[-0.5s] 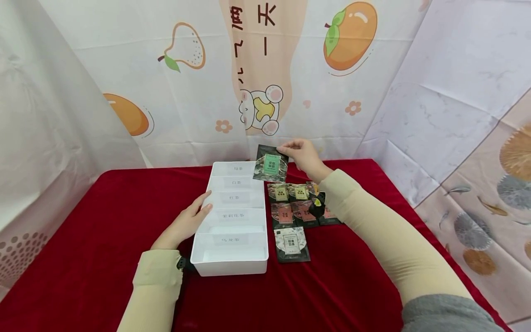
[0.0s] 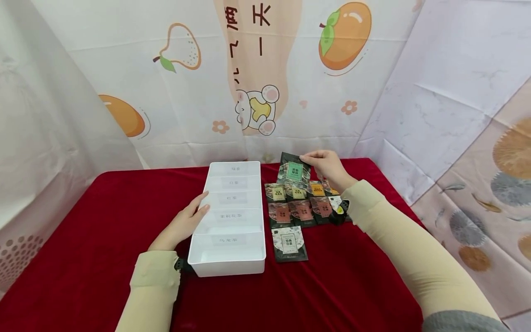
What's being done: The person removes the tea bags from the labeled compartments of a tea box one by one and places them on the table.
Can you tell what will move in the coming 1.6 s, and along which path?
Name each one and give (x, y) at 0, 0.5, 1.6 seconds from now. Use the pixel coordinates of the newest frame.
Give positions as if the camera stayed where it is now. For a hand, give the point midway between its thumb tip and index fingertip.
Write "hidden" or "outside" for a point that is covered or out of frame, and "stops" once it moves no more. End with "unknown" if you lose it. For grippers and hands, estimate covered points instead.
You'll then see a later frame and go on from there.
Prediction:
dark tea bag with green label: (294, 171) (307, 191) (320, 237)
right hand: (300, 158) (310, 177) (317, 221)

